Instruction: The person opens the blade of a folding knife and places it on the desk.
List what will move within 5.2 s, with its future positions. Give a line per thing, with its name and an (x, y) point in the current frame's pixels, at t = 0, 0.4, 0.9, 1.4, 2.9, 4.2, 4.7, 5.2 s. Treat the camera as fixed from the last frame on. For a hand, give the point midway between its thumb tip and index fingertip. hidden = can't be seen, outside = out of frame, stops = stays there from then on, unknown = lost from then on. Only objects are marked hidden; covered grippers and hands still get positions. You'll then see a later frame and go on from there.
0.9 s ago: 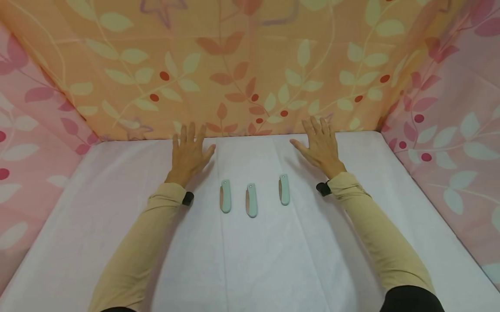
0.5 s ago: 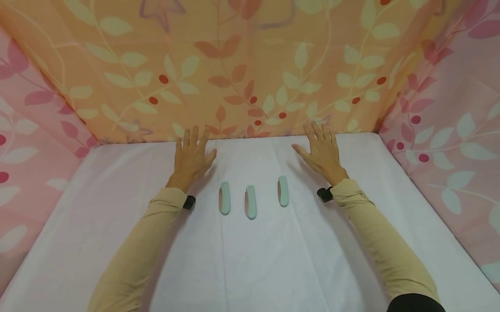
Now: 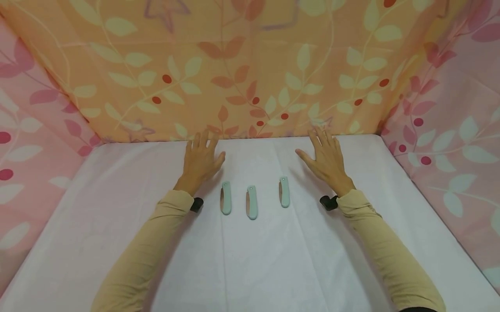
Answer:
left hand: (219, 143) (224, 145) (232, 148) (241, 152) (268, 168) (276, 187) stops
right hand: (303, 140) (304, 142) (302, 150) (299, 158) (287, 189) (284, 194) stops

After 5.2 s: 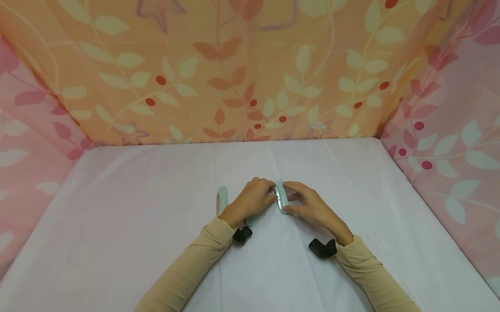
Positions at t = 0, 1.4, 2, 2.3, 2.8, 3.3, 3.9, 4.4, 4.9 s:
mint green folding knife: (281, 196) (285, 190) (286, 189) (287, 188) (286, 190) (288, 187) (287, 184) (286, 185) (283, 185)
left hand: (276, 193) (280, 194) (280, 193) (282, 198) (277, 199) (279, 197) (279, 196) (274, 197) (265, 195)
right hand: (283, 197) (287, 193) (288, 192) (288, 191) (289, 193) (291, 189) (288, 186) (288, 188) (285, 189)

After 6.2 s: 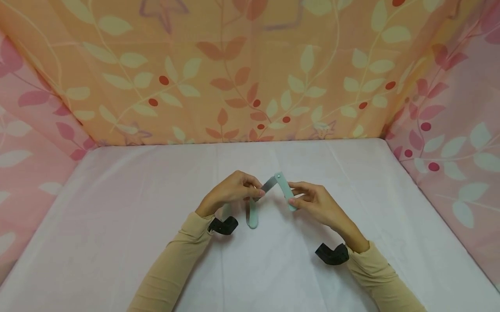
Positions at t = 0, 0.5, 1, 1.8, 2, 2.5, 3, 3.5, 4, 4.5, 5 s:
mint green folding knife: (284, 187) (286, 188) (288, 184) (285, 190) (282, 195) (283, 195) (281, 195) (282, 195) (294, 185) (301, 185) (301, 187)
left hand: (263, 196) (260, 191) (262, 186) (259, 185) (258, 187) (261, 185) (262, 180) (262, 178) (256, 180) (255, 190) (255, 197)
right hand: (287, 194) (290, 194) (290, 188) (292, 198) (291, 203) (291, 202) (288, 203) (289, 203) (300, 195) (306, 193) (307, 193)

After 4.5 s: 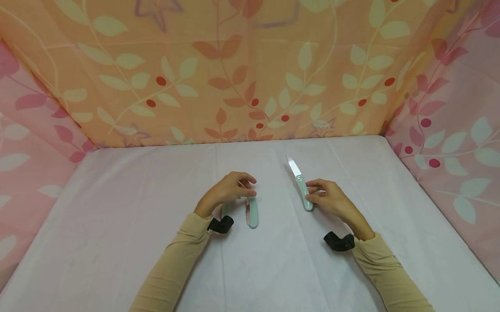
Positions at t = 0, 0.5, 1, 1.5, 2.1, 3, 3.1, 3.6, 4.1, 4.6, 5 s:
mint green folding knife: (252, 211) (252, 211) (252, 211) (253, 210) (258, 211) (265, 212) (266, 211) (270, 208) stops
left hand: (254, 189) (254, 197) (254, 198) (255, 200) (255, 201) (259, 201) (259, 201) (264, 197) (265, 190) stops
right hand: (306, 192) (307, 192) (308, 194) (308, 192) (300, 193) (273, 217) (273, 217) (276, 215) (277, 210) (275, 208) (272, 212)

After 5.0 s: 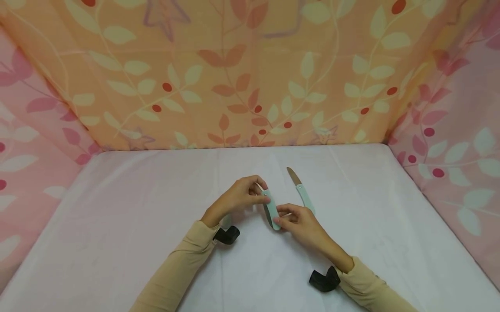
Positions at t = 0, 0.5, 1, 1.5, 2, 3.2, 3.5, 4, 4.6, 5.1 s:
mint green folding knife: (271, 211) (273, 207) (277, 204) (276, 204) (279, 202) (284, 196) (285, 195) stops
left hand: (267, 197) (265, 204) (270, 212) (267, 211) (272, 215) (267, 209) (268, 208) (270, 209) (265, 201) (261, 194)
right hand: (273, 217) (275, 216) (277, 212) (279, 213) (280, 211) (288, 205) (288, 202) (287, 201) (290, 203) (292, 205)

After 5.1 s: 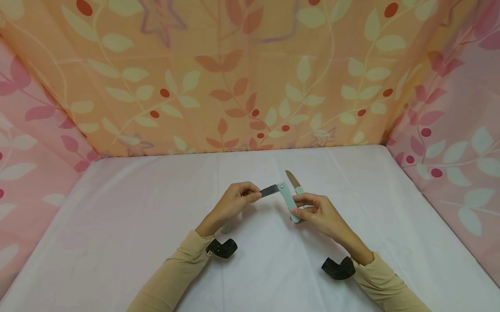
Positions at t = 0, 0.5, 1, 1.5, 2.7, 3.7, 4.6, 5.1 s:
mint green folding knife: (287, 197) (283, 202) (278, 209) (273, 213) (275, 197) (276, 194) (276, 193) (273, 189)
mint green folding knife: (226, 227) (226, 227) (226, 227) (226, 227) (226, 227) (226, 227) (226, 216) (234, 214)
left hand: (260, 197) (256, 194) (257, 191) (258, 192) (250, 191) (225, 201) (226, 204) (233, 200)
right hand: (291, 207) (289, 214) (286, 224) (281, 230) (281, 210) (280, 202) (279, 201) (263, 211)

